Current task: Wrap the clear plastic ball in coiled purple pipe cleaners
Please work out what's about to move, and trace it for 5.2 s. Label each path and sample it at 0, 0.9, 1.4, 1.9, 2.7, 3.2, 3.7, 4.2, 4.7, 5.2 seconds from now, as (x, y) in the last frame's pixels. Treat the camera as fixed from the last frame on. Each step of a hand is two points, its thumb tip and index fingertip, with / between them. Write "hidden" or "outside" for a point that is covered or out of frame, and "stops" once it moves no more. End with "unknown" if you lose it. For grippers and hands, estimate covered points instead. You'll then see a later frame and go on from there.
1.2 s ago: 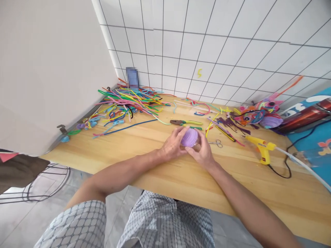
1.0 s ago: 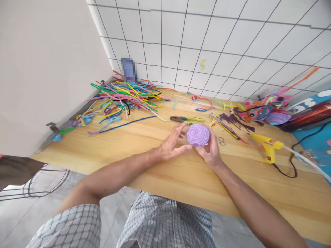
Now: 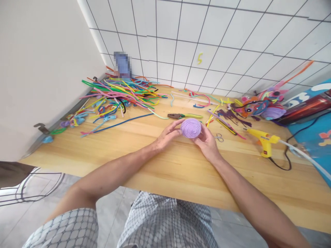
clear plastic ball with purple coil: (191, 128) (189, 127) (189, 133) (191, 131) (188, 134) (188, 134) (186, 134) (184, 133) (186, 136) (187, 138)
left hand: (183, 133)/(186, 120) (186, 133)/(186, 120) (186, 142)/(188, 120) (187, 142)/(187, 123) (190, 146)/(188, 123) (191, 146)/(190, 123) (189, 145)/(188, 122) (186, 143)/(185, 121) (188, 145)/(189, 125) (189, 147)/(190, 125)
right hand: (190, 137)/(194, 121) (194, 134)/(193, 127) (203, 135)/(192, 134) (195, 139)/(197, 124) (194, 138)/(194, 125) (194, 136)/(192, 127) (189, 138)/(192, 126) (188, 139)/(191, 125) (187, 142)/(190, 126) (187, 143)/(190, 126)

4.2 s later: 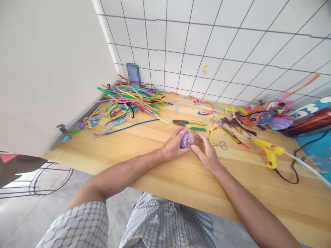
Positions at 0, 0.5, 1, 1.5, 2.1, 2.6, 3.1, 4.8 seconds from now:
clear plastic ball with purple coil: (188, 139) (189, 142) (191, 144) (191, 144) (184, 141) (180, 140) stops
left hand: (190, 149)/(189, 127) (191, 151)/(192, 132) (192, 153)/(194, 131) (193, 154)/(193, 131) (185, 133)/(185, 122) (150, 106)/(156, 106) (145, 108)/(148, 109) (190, 107)/(198, 109)
right hand: (191, 145)/(195, 132) (190, 148)/(194, 132) (190, 149)/(194, 133) (191, 148)/(194, 135) (195, 144)/(195, 135) (194, 144)/(194, 138) (197, 144)/(195, 139) unknown

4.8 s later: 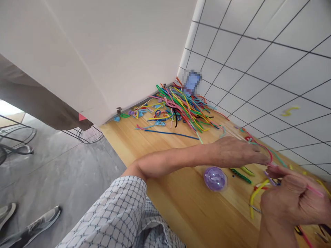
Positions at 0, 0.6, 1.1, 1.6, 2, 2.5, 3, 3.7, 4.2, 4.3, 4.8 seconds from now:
pink pipe cleaner: (290, 176) (264, 142) hidden hidden hidden hidden hidden hidden hidden hidden hidden
left hand: (254, 157)/(264, 162) (224, 122)/(232, 122) (192, 110)/(197, 108) unknown

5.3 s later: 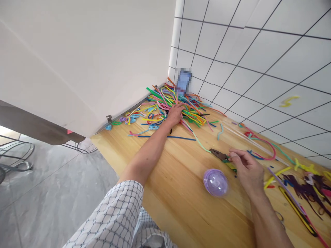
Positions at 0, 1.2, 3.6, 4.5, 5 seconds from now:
green pipe cleaner: hidden hidden hidden (259, 157) (268, 154)
left hand: (178, 113)/(186, 110) (181, 111)/(187, 107) (214, 105)/(207, 110) (305, 239)/(257, 207) (294, 225)/(257, 206)
right hand: (231, 153)/(229, 151) (212, 126)/(212, 126) outside (256, 215)/(243, 208) (258, 209)/(244, 203)

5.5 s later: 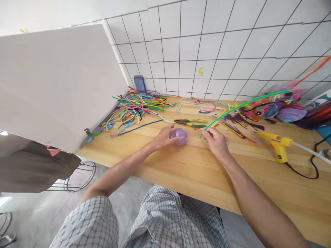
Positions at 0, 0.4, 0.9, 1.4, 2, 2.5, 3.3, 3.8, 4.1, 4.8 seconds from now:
clear plastic ball with purple coil: (179, 137) (191, 136) (193, 139) stops
green pipe cleaner: (243, 105) (246, 114) (228, 115) (230, 116) (233, 120) (227, 117) (209, 122) (203, 127) stops
left hand: (182, 138)/(177, 127) (192, 145)/(191, 128) (193, 146)/(193, 129) (195, 149)/(195, 131) stops
right hand: (202, 130)/(201, 134) (201, 132)/(201, 131) (195, 135)/(197, 136) stops

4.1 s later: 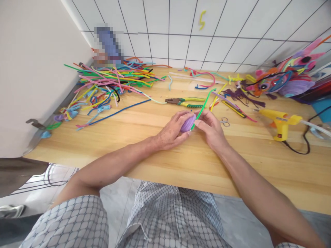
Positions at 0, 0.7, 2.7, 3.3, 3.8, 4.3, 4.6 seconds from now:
green pipe cleaner: (204, 106) (204, 106) (214, 110) stops
yellow hot glue gun: (281, 121) (281, 121) hidden (225, 119) (221, 122) stops
left hand: (190, 134)/(196, 115) (191, 134)/(195, 115) (191, 130)/(189, 109) (191, 131)/(189, 110) (189, 133)/(191, 111) stops

